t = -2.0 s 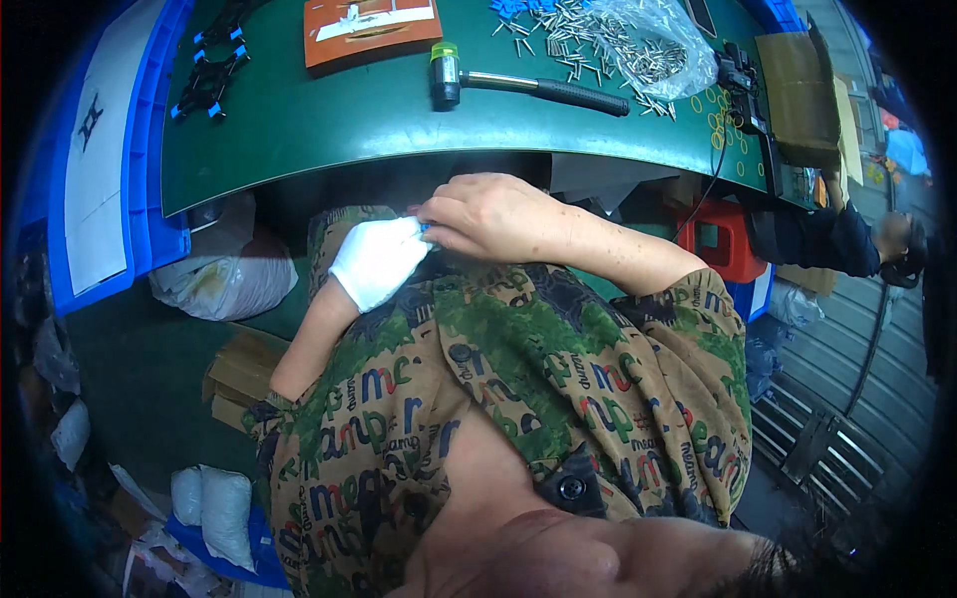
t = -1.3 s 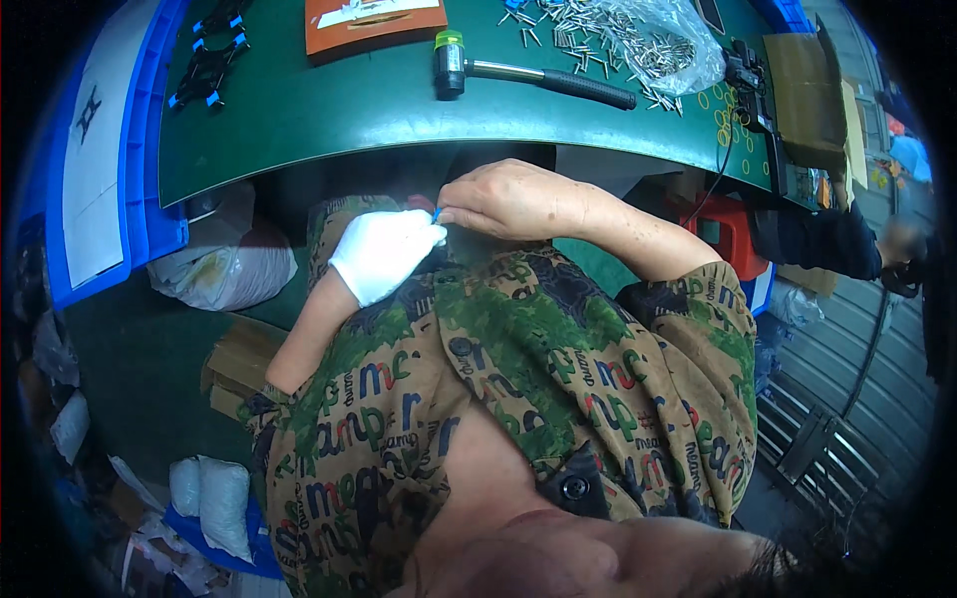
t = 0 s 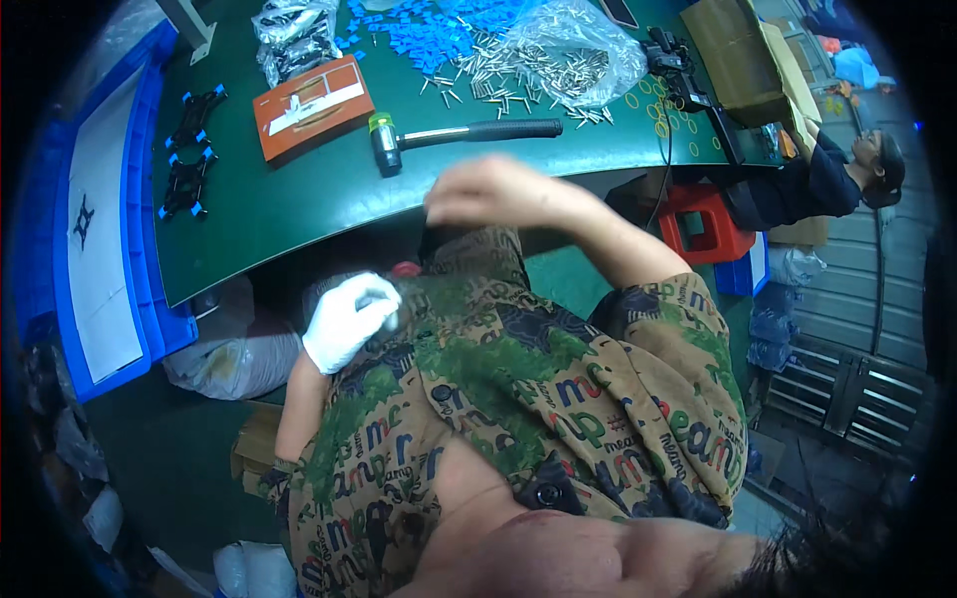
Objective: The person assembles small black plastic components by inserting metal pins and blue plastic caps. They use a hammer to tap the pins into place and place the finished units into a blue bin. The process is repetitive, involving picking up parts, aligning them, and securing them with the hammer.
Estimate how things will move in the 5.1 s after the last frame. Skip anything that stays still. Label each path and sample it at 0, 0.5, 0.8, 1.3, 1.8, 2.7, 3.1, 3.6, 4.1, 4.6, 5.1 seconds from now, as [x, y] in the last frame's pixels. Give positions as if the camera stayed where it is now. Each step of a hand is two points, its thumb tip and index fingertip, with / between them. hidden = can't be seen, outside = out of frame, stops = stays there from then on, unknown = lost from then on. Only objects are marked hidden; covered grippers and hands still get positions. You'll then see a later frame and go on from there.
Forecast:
black X-shaped plastic frame: [386, 303] [400, 263] [389, 260] [409, 265] [410, 273] [410, 311] [417, 316] [415, 307] stops
small metal pin: hidden hidden [440, 82] [411, 179] [389, 232] [395, 275] [402, 284] hidden hidden hidden hidden
left hand: [391, 309]/[397, 301] [392, 266]/[399, 237] [379, 248]/[383, 222] [394, 249]/[409, 237] [402, 252]/[414, 258] [400, 291]/[410, 292] [405, 303]/[418, 297] [410, 297]/[419, 298] stops
right hand: [437, 221]/[433, 210] [450, 97]/[445, 85] [453, 104]/[450, 96] [413, 163]/[407, 156] [393, 230]/[379, 219] [415, 267]/[389, 261] [413, 278]/[393, 269] [439, 60]/[430, 49] [427, 59]/[418, 51] [425, 63]/[424, 54] [411, 58]/[396, 53]

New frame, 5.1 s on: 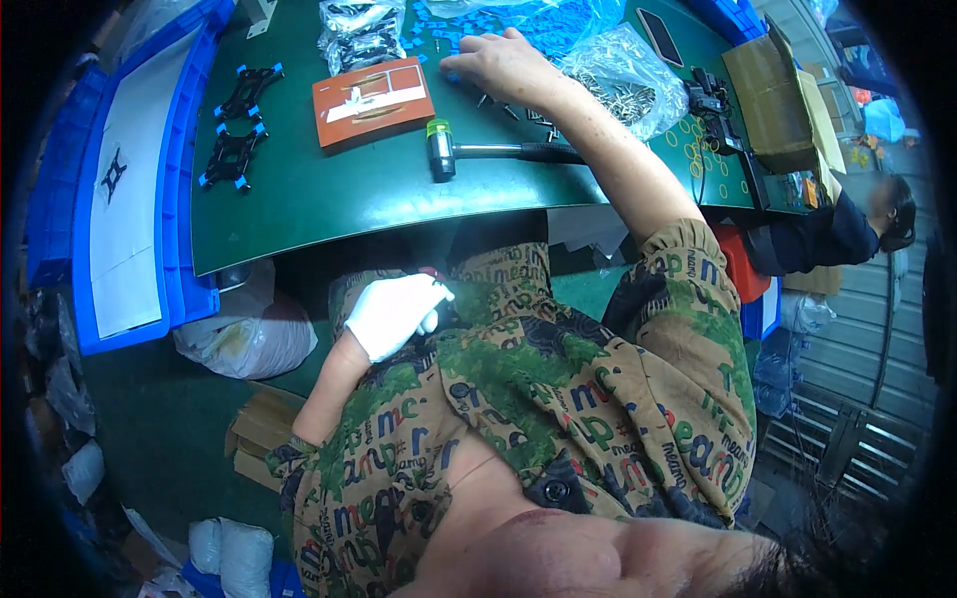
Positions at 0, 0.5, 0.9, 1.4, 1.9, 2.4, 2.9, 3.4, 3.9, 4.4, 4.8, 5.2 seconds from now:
black X-shaped plastic frame: [443, 309] [443, 311] [444, 309] [444, 320] [447, 318] [453, 327] [456, 334] [426, 326] [369, 274] [436, 263] [443, 262] [446, 267]
small blue plastic cap: hidden hidden hidden hidden hidden hidden hidden hidden [385, 301] [439, 301] [456, 295] [460, 304]
small blue plastic cap: hidden hidden [458, 79] [446, 131] [442, 276] [446, 295] [452, 303] [438, 297] hidden hidden hidden hidden
left hand: [436, 297]/[445, 301] [436, 297]/[444, 299] [441, 297]/[444, 302] [434, 310]/[445, 304] [440, 300]/[444, 307] [448, 311]/[447, 320] [452, 322]/[449, 330] [431, 301]/[448, 315] [349, 293]/[362, 252] [416, 257]/[420, 231] [426, 259]/[428, 233] [423, 250]/[435, 232]
right hand: [462, 72]/[448, 65] [472, 72]/[456, 70] [461, 86]/[468, 76] [452, 142]/[463, 133] [455, 278]/[461, 273] [457, 296]/[466, 293] [459, 306]/[471, 299] [443, 305]/[471, 312] [502, 119]/[500, 113] [501, 112]/[507, 103] [505, 119]/[499, 111] [495, 121]/[491, 111]

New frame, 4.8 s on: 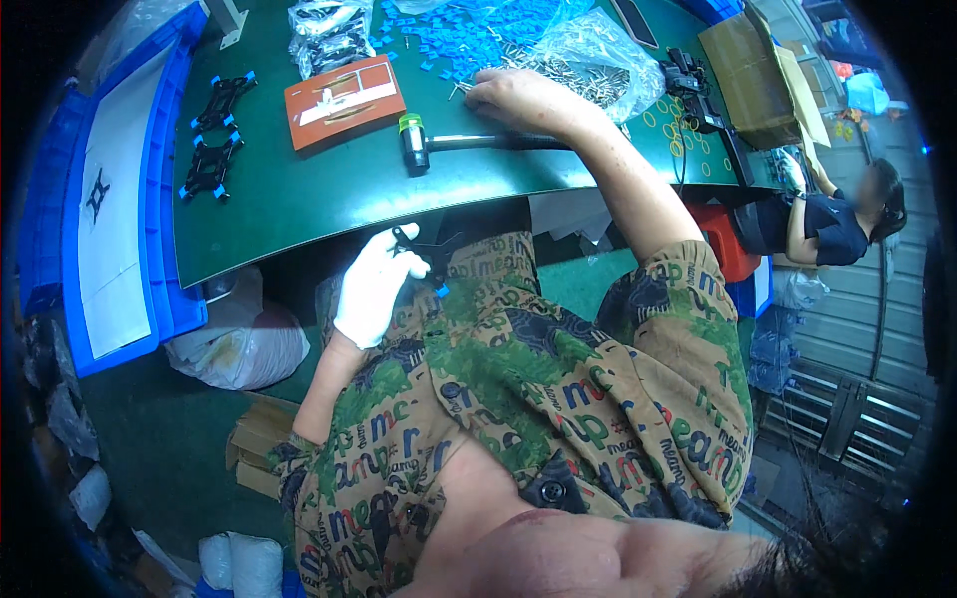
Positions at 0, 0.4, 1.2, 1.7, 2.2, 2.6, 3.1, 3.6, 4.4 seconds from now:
black X-shaped plastic frame: [426, 259] [430, 264] [430, 280] [415, 294] [423, 321] [418, 319] [404, 315] [421, 309] [426, 321]
small blue plastic cap: [441, 292] [446, 301] [438, 326] [403, 326] [402, 335] [401, 342] [401, 351] hidden hidden
small metal pin: [465, 90] [460, 90] [409, 218] [404, 248] [417, 287] [408, 284] hidden hidden hidden
left hand: [408, 257]/[410, 230] [405, 248]/[416, 229] [416, 235]/[433, 233] [404, 264]/[415, 270] [414, 303]/[429, 305] [407, 301]/[423, 299] [397, 290]/[406, 293] [417, 295]/[422, 295] [423, 302]/[426, 301]
right hand: [482, 109]/[475, 102] [471, 112]/[467, 102] [417, 215]/[408, 219] [419, 248]/[398, 236] [424, 284]/[413, 275] [411, 284]/[408, 275] [426, 263]/[415, 251] [448, 64]/[448, 58] [420, 273]/[420, 258]

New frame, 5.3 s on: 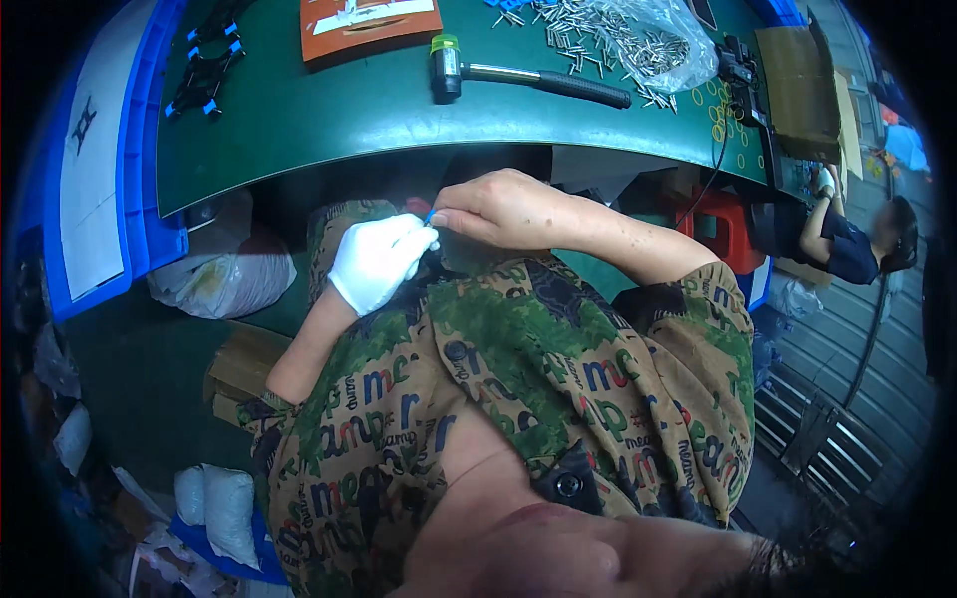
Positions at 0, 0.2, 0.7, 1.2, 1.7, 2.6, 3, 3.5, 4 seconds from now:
black X-shaped plastic frame: [428, 263] [427, 264] [435, 276] [408, 268] [383, 187] [438, 188] [436, 193] [429, 220] [437, 247]
small blue plastic cap: hidden hidden hidden hidden [419, 157] [477, 173] [471, 194] [464, 221] [466, 251]
small blue plastic cap: hidden hidden hidden hidden [413, 224] [439, 231] [431, 232] [414, 260] [414, 282]
small blue plastic cap: [431, 217] [429, 219] [436, 241] hidden hidden hidden hidden hidden hidden
small metal pin: hidden hidden hidden hidden hidden [448, 133] [427, 157] [407, 177] [421, 206]
left hand: [424, 240]/[428, 246] [426, 241]/[427, 249] [437, 254]/[432, 261] [406, 242]/[417, 254] [359, 181]/[376, 162] [426, 180]/[427, 173] [426, 181]/[420, 170] [413, 199]/[426, 191] [422, 222]/[431, 226]
right hand: [439, 220]/[447, 218] [437, 223]/[450, 221] [445, 241]/[459, 235] [425, 242]/[452, 254] [579, 59]/[579, 40] [459, 145]/[446, 113] [433, 177]/[435, 152] [440, 186]/[411, 161] [436, 207]/[423, 190]

